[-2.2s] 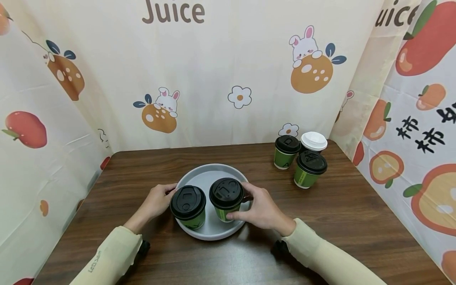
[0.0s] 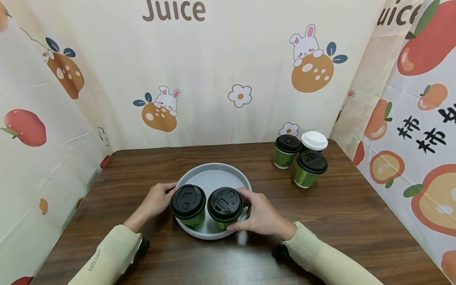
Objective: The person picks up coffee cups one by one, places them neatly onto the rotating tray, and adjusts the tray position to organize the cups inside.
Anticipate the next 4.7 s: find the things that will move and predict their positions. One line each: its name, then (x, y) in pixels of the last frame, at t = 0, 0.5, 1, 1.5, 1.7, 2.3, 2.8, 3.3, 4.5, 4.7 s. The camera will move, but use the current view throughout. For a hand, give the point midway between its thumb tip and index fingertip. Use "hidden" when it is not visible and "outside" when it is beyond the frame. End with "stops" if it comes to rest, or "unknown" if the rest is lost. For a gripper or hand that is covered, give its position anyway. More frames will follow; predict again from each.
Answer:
right hand: (227, 213) (229, 212) (237, 208) (243, 201) (245, 197) (247, 185) (245, 180) (244, 175) (240, 172) (240, 173)

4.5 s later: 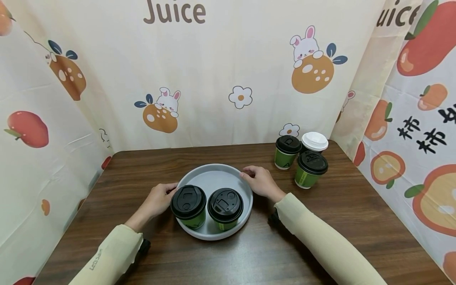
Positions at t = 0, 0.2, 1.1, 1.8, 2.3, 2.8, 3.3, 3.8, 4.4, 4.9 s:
green coffee cup with black lid: (226, 210) (226, 210) (225, 210) (225, 210) (224, 210) (221, 211) (219, 212) (217, 212) (214, 212) (212, 212)
green coffee cup with black lid: (190, 207) (190, 207) (189, 206) (189, 206) (189, 205) (187, 204) (186, 202) (185, 201) stops
left hand: (180, 187) (180, 187) (180, 186) (180, 186) (177, 185) (173, 184) (170, 184) (166, 186) (164, 186) (162, 187)
right hand: (241, 173) (240, 173) (238, 174) (238, 174) (240, 175) (241, 177) (243, 179) (244, 181) (246, 183) (247, 186)

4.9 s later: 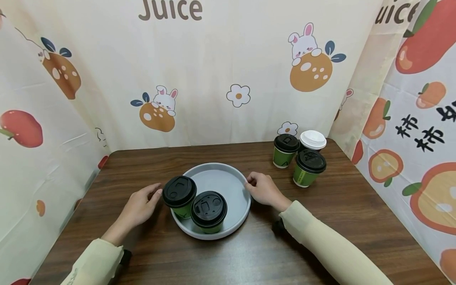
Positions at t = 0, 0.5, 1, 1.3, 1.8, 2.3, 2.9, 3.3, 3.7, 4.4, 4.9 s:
green coffee cup with black lid: (209, 212) (208, 212) (204, 212) (202, 212) (201, 211) (198, 211) (195, 211) (194, 209) (192, 210) (188, 207) (186, 206)
green coffee cup with black lid: (181, 197) (181, 196) (180, 193) (180, 191) (180, 190) (180, 187) (180, 185) (180, 183) (181, 182) (182, 178) (184, 176)
left hand: (159, 187) (158, 188) (157, 189) (158, 190) (157, 191) (158, 191) (160, 191) (161, 191) (163, 192) (166, 193) (168, 192)
right hand: (245, 185) (245, 186) (247, 189) (247, 191) (248, 192) (249, 196) (249, 199) (250, 201) (250, 203) (249, 208) (248, 212)

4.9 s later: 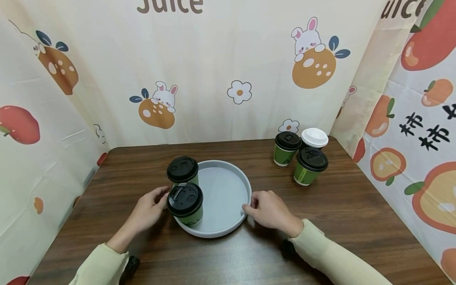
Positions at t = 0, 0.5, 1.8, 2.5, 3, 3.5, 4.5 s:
right hand: (249, 211) (248, 213) (251, 203) (269, 187) (281, 181) (293, 177) (316, 166)

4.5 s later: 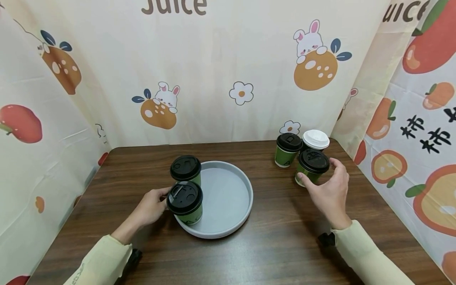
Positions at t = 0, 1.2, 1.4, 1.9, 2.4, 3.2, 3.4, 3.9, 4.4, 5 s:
green coffee cup with black lid: (312, 168) (312, 168) (312, 168) (312, 168) (312, 168) (311, 169) (310, 169) (304, 170) (295, 170) (286, 171)
right hand: (317, 168) (320, 168) (320, 168) (318, 168) (314, 169) (312, 171) (311, 171) (304, 172) (294, 173) (284, 173)

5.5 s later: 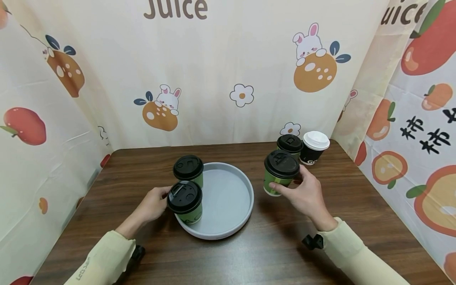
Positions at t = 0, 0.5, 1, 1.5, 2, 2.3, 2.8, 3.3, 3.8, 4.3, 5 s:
green coffee cup with black lid: (281, 173) (277, 173) (272, 173) (266, 175) (262, 176) (259, 176) (255, 178) (250, 180) (245, 182) (241, 185) (236, 190)
right hand: (279, 176) (276, 177) (271, 178) (264, 180) (260, 181) (258, 181) (253, 183) (249, 185) (244, 187) (240, 190) (234, 195)

